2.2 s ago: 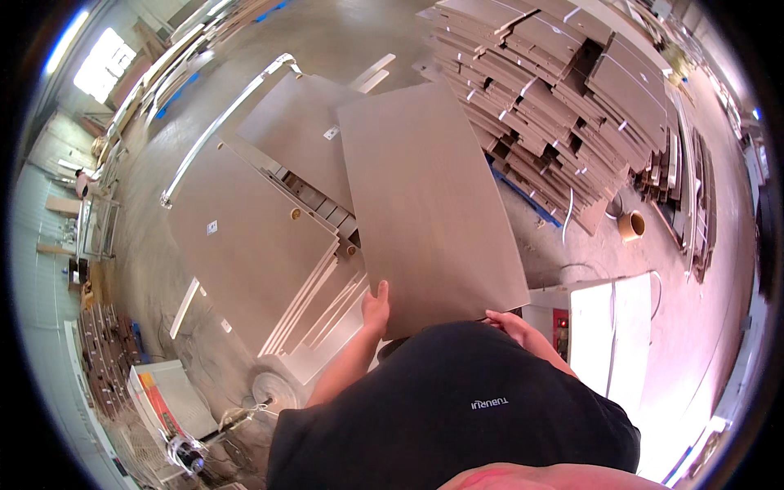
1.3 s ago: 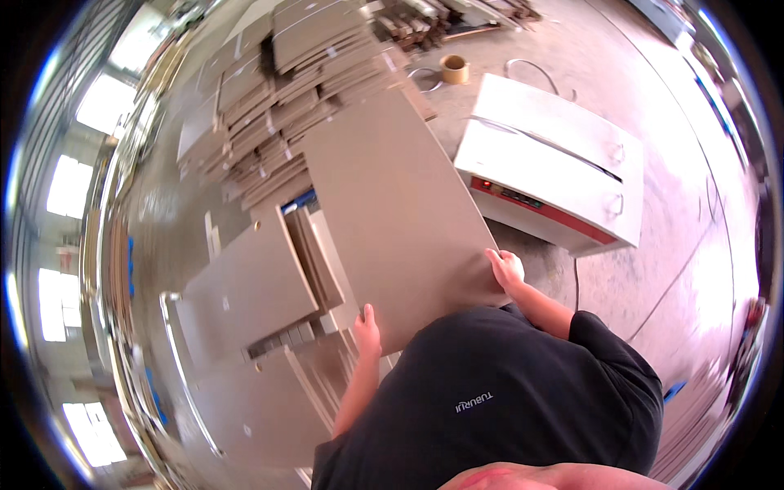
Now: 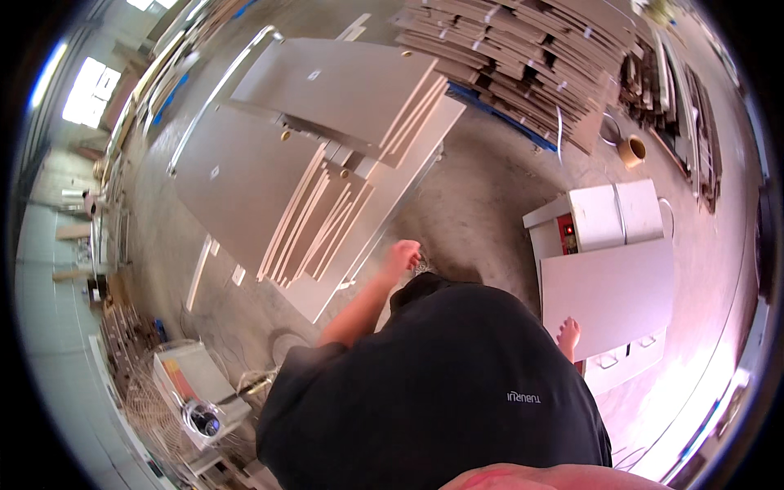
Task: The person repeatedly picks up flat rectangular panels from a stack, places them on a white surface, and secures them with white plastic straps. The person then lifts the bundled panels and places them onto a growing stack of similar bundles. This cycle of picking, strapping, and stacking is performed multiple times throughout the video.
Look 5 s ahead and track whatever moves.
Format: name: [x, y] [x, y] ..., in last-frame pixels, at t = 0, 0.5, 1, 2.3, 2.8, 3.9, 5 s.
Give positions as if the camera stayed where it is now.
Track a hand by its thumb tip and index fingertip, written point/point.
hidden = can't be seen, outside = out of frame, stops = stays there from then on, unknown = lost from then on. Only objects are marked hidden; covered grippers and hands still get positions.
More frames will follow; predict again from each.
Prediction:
wide brown panel with label and two holes: [245, 186] [245, 186] [234, 186] [410, 157] [581, 254] [614, 296] [589, 310]
left hand: [414, 245]/[416, 250] [268, 241]/[276, 242] [266, 263]/[255, 262] [333, 217]/[344, 219] [498, 193]/[493, 196] [550, 260]/[546, 249] [528, 285]/[521, 277]
right hand: [569, 318]/[568, 319] [507, 252]/[506, 253] [337, 146]/[344, 136] [493, 233]/[495, 251] [548, 342]/[534, 343] [541, 357]/[534, 364] [540, 389]/[520, 385]

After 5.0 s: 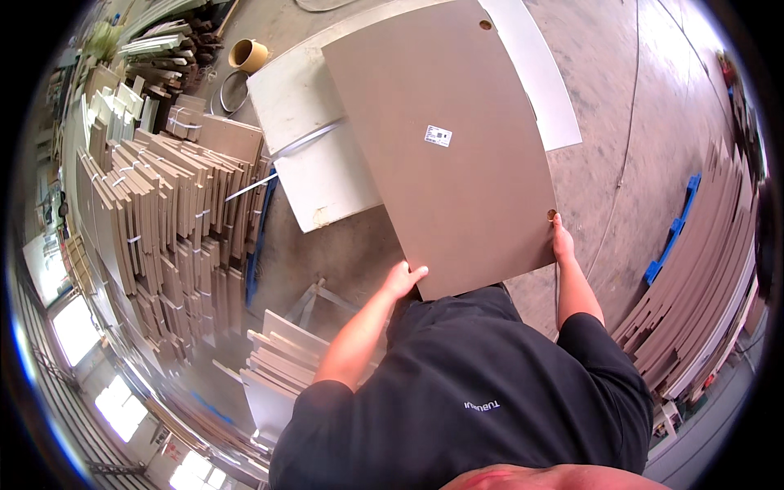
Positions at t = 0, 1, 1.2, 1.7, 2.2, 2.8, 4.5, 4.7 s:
white plastic strap: [300, 142] [227, 92] [384, 69] [413, 95] [412, 63] [431, 111] [429, 77] [429, 77]
left hand: [424, 266]/[417, 264] [250, 124]/[249, 109] [319, 127]/[336, 108] [239, 147]/[238, 134] [236, 135]/[236, 128] [290, 145]/[276, 131] [429, 275]/[429, 275] [428, 280]/[423, 279]
right hand: [558, 215]/[551, 226] [444, 144]/[437, 127] [379, 120]/[371, 111] [568, 91]/[568, 94] [553, 53]/[550, 55] [536, 104]/[541, 100] [529, 249]/[528, 249] [534, 241]/[531, 243]

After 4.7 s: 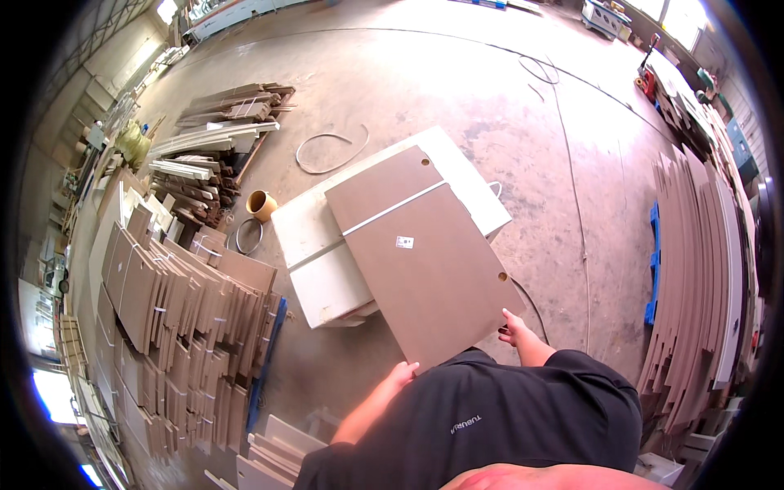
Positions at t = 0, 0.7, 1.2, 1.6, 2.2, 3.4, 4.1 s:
wide brown panel with label and two holes: [416, 251] [414, 248] [389, 195] stops
white plastic strap: [394, 207] [393, 200] [365, 151] stops
white plastic strap: hidden hidden [291, 277] [291, 277] [290, 270] [392, 206] [390, 195]
left hand: [419, 364]/[416, 367] [408, 362]/[407, 362] [377, 291]/[375, 288] [325, 288]/[323, 292] [270, 270]/[267, 270] [289, 213]/[285, 209] [325, 230]/[315, 223]
right hand: [503, 309]/[504, 317] [502, 308]/[497, 317] [463, 245]/[464, 256] [464, 270]/[466, 279] [417, 247]/[419, 246] [477, 173]/[477, 175] [466, 211]/[472, 211]

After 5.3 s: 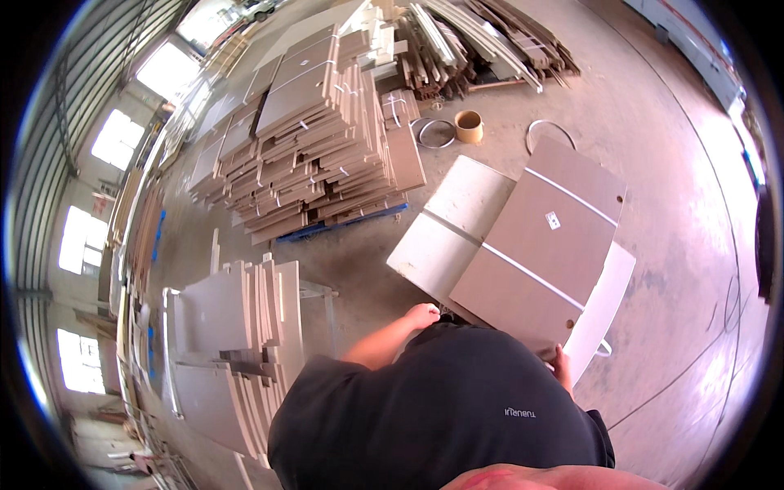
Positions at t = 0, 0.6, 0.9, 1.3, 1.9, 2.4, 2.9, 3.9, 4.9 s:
wide brown panel with label and two holes: [543, 243] [541, 244] [542, 245] [528, 248] [446, 254] [377, 252] [351, 215] [238, 158] [217, 148]
white plastic strap: [572, 196] [572, 196] [572, 196] [572, 201] [516, 234] [445, 253] [426, 219] [273, 149] [239, 139]
white plastic strap: [533, 276] [533, 276] [533, 276] [521, 271] [435, 263] [348, 258] [319, 228] [213, 168] [195, 160]
left hand: [439, 318]/[439, 315] [421, 332]/[420, 331] [444, 322]/[443, 325] [475, 298]/[479, 304] [377, 284]/[389, 290] [292, 263]/[301, 271] [255, 238]/[265, 247] [193, 182]/[192, 190] [222, 167]/[228, 173]
right hand: [559, 344]/[551, 353] [561, 340]/[554, 351] [561, 341]/[554, 352] [534, 346]/[528, 357] [385, 330]/[381, 343] [498, 267]/[514, 267] [490, 239]/[492, 253] [290, 134]/[289, 143] [259, 149]/[262, 155]

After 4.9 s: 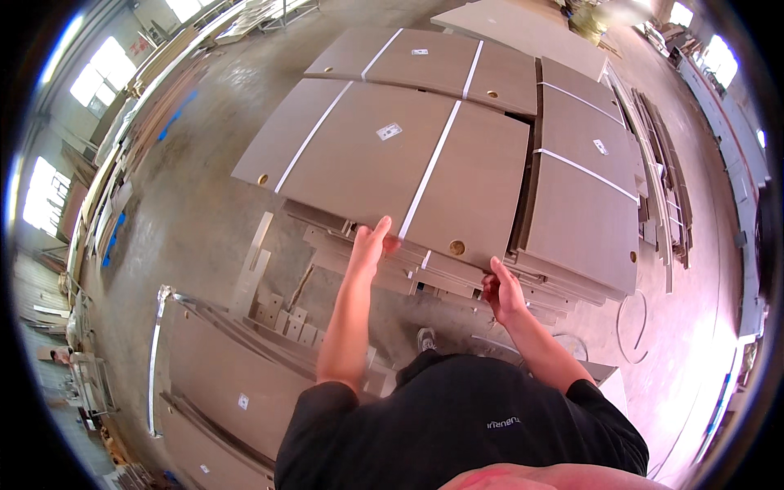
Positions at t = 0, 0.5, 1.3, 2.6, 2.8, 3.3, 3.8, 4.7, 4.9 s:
wide brown panel with label and two holes: [386, 159] [391, 139] [434, 122] stops
white plastic strap: [431, 165] [436, 150] [437, 142] [437, 142] [437, 142] [437, 142] [437, 142] hidden hidden
narrow brown panel with label: [239, 390] [239, 390] [239, 390] outside outside outside [339, 478] [521, 489] [538, 489]
left hand: [385, 216]/[387, 230] [388, 197]/[392, 212] [479, 376]/[479, 377] [342, 479]/[344, 476] outside outside/[365, 480] outside outside outside
right hand: [495, 260]/[490, 271] [486, 265]/[478, 267] [508, 401]/[510, 403] [420, 484]/[419, 473] outside outside outside/[455, 476] outside outside

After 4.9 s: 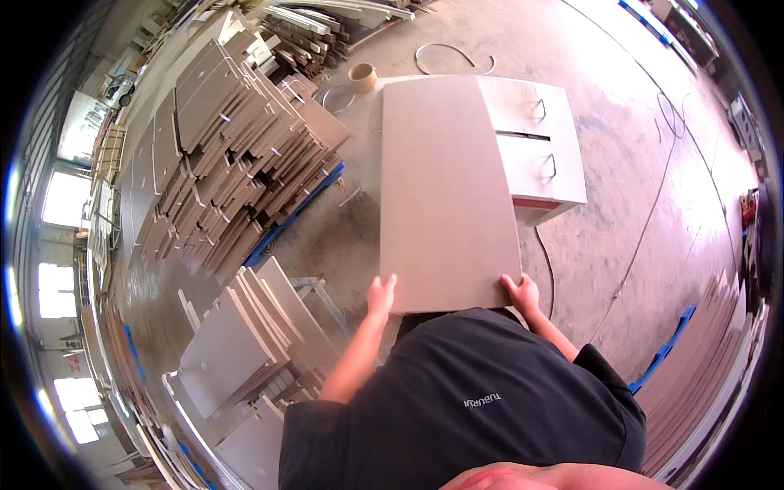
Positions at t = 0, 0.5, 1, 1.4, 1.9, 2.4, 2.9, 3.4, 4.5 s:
narrow brown panel with label: [445, 194] [481, 172] [486, 146] [486, 146] [486, 146] [486, 146] [486, 146] [486, 146] hidden
narrow brown panel with label and two holes: [223, 353] [223, 353] [225, 357] [227, 347] [273, 317] [366, 236] [490, 203] [473, 169] [494, 181]
left hand: [391, 275]/[386, 279] [372, 310]/[376, 310] [267, 352]/[275, 347] [292, 328]/[296, 323] [298, 345]/[304, 339] [350, 274]/[362, 270] [446, 230]/[446, 228] [422, 207]/[422, 187] [452, 183]/[443, 160]
right hand: [503, 277]/[514, 280] [512, 267]/[523, 258] [427, 252]/[432, 248] [329, 269]/[335, 268] [358, 229]/[374, 232] [527, 286]/[517, 296] [522, 316]/[515, 322] [459, 277]/[455, 289] [508, 306]/[495, 305]

